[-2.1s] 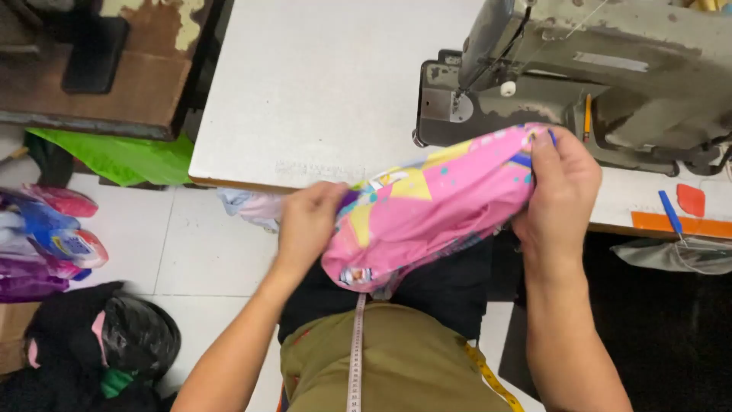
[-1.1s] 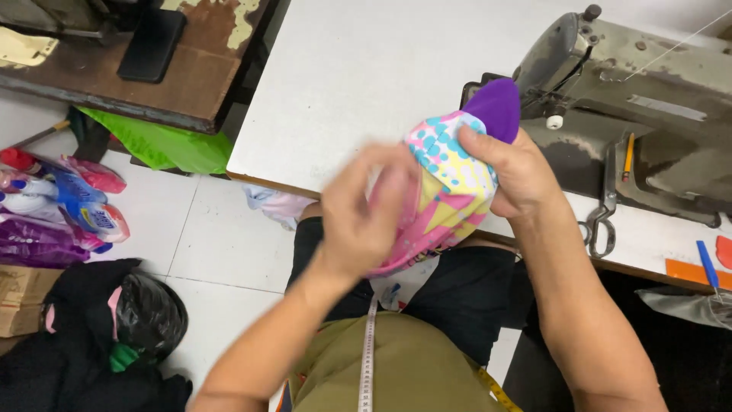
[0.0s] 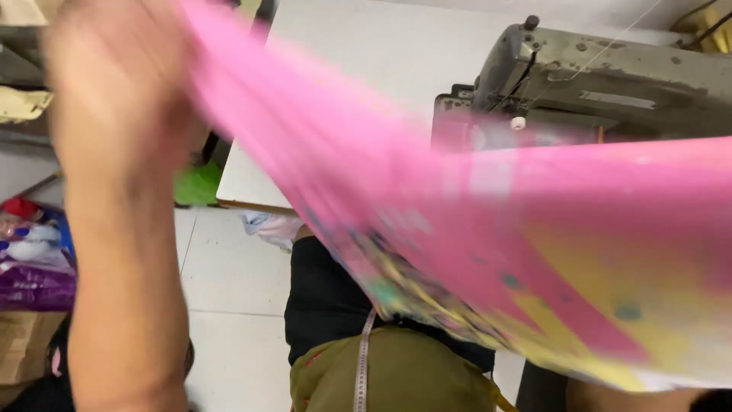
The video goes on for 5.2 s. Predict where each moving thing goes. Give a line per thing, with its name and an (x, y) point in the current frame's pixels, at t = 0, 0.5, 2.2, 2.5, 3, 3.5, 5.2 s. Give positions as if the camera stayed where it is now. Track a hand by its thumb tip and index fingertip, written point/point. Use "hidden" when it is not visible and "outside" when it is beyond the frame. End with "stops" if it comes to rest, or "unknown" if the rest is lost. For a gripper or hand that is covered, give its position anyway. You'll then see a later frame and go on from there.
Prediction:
pink and purple patterned shirt: (480, 235) (364, 154) (350, 115) (349, 126) (344, 117) (338, 109) (337, 123)
right hand: (402, 265)/(384, 235) (478, 152)/(468, 169) (440, 86)/outside (461, 189)/(496, 141) (451, 165)/(454, 155) (449, 166)/(449, 152) (385, 66)/(391, 25)

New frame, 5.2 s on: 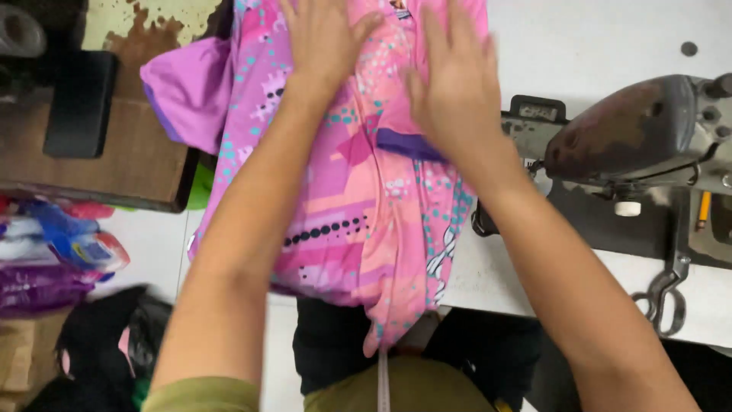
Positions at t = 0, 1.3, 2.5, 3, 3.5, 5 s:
pink and purple patterned shirt: (343, 149) (381, 147) (374, 196) (357, 231) (358, 233) (384, 244)
left hand: (384, 8)/outside (486, 169)/(471, 99) (360, 284)/(383, 276) (288, 327)/(314, 340) (515, 367)/(511, 347) (487, 351)/(495, 344)
right hand: (415, 74)/(431, 8) (520, 274)/(530, 247) (441, 329)/(447, 340) (557, 336)/(553, 338) (553, 359)/(542, 359) (565, 378)/(547, 373)

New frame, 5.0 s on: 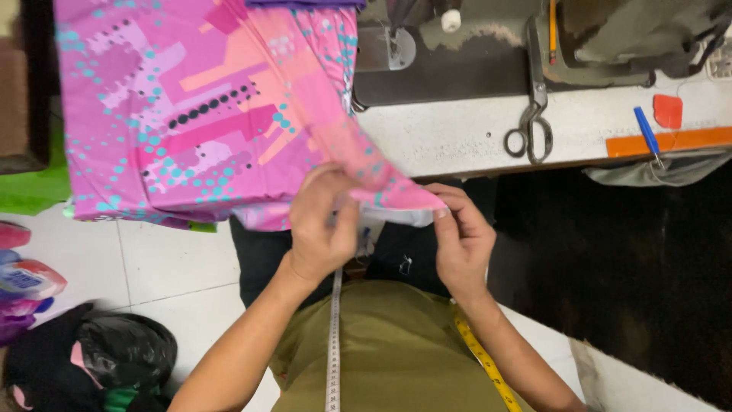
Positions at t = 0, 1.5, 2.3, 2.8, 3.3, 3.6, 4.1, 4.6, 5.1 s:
pink and purple patterned shirt: (217, 103) (222, 83) (210, 110) (215, 119) (214, 59) (200, 37) (200, 17) (192, 9) (189, 21)
left hand: (352, 188)/(361, 182) (45, 78)/(49, 75) (300, 216)/(310, 204) (276, 215)/(285, 215) outside/(50, 125) (339, 13)/outside (256, 96)/(254, 72) (258, 84)/(223, 50) (304, 168)/(302, 163)
right hand: (437, 202)/(425, 206) (406, 168)/(398, 174) (467, 148)/(456, 143) (453, 180)/(442, 183) (368, 226)/(359, 231) (402, 145)/(394, 135) (401, 48)/(404, 47) (408, 72)/(408, 64) (391, 53)/(405, 45)

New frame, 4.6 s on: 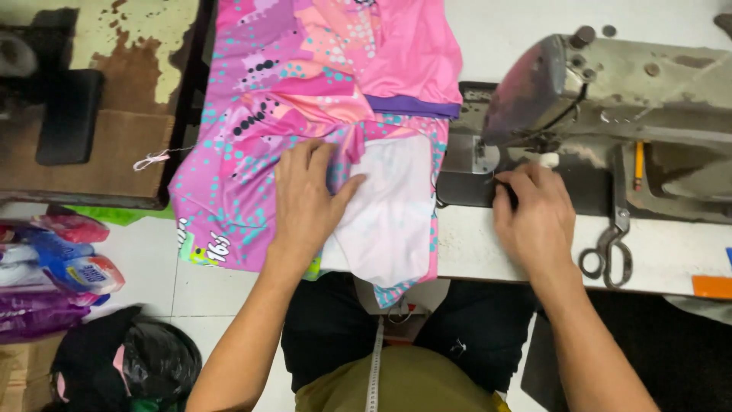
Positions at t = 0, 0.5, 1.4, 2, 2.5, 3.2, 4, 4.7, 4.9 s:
pink and purple patterned shirt: (320, 120) (322, 139) (317, 142) (330, 130) (338, 125) (328, 154) (318, 187) (315, 214) (310, 176)
left hand: (357, 181)/(336, 153) (390, 272)/(388, 267) (408, 213)/(396, 158) (466, 177)/(497, 156) (474, 197)/(482, 166) (368, 264)/(374, 260) (245, 239)/(256, 213) (279, 168)/(294, 139) (32, 105)/(35, 139)
right hand: (494, 189)/(496, 182) (478, 164)/(491, 158) (376, 246)/(372, 248) (481, 279)/(471, 287) (571, 144)/(568, 138) (429, 257)/(450, 200) (467, 123)/(466, 107) (406, 241)/(412, 210) (408, 251)/(402, 225)

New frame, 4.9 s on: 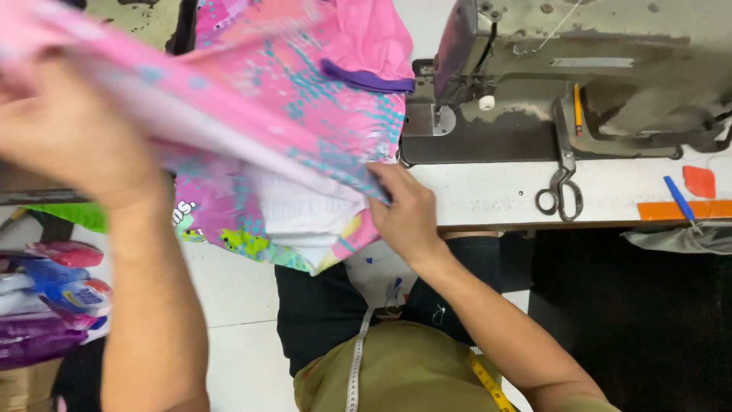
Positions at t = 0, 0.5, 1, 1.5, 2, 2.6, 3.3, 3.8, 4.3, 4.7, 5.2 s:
pink and purple patterned shirt: (280, 126) (303, 123) (313, 116) (301, 99) (302, 116) (310, 88) (316, 90) (315, 88) (324, 90) (323, 102) (320, 108)
left hand: (43, 71)/(47, 97) (355, 48)/(344, 46) (425, 152)/(422, 115) (411, 138)/(413, 111) (423, 130)/(422, 75) (438, 125)/(442, 131) (432, 110)/(431, 121) (430, 107)/(422, 119) (434, 154)/(429, 123) (436, 164)/(431, 125) (430, 166)/(428, 126)
right hand: (376, 194)/(367, 168) (414, 251)/(400, 241) (445, 226)/(437, 214) (440, 163)/(452, 165) (407, 265)/(395, 263) (432, 153)/(454, 142) (437, 149)/(443, 147) (433, 164)/(430, 154) (430, 199)/(427, 182) (444, 168)/(439, 143) (440, 172)/(432, 147)

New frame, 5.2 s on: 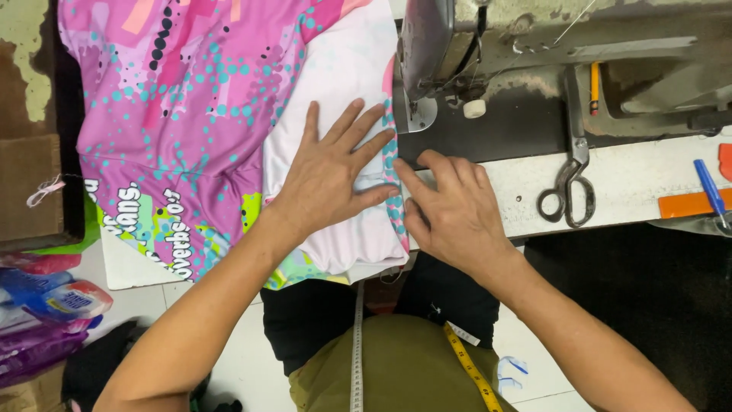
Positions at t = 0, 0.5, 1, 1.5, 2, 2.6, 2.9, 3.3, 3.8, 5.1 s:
pink and purple patterned shirt: (240, 132) (247, 114) (248, 118) (260, 127) (280, 163) (248, 154) (253, 161) (251, 159) (251, 145) (259, 189)
left hand: (399, 190)/(393, 133) (425, 138)/(411, 79) (430, 128)/(417, 74) (383, 188)/(385, 148) (427, 395)/(390, 384) (415, 261)/(414, 234) (420, 275)/(429, 245) (429, 238)/(431, 200) (418, 217)/(408, 152) (421, 249)/(415, 202)
right hand: (411, 199)/(398, 167) (444, 98)/(465, 75) (459, 97)/(465, 108) (464, 193)/(460, 184) (401, 287)/(402, 301) (438, 324)/(436, 279) (470, 265)/(470, 241) (424, 199)/(422, 160) (417, 196)/(416, 154) (438, 324)/(435, 351)

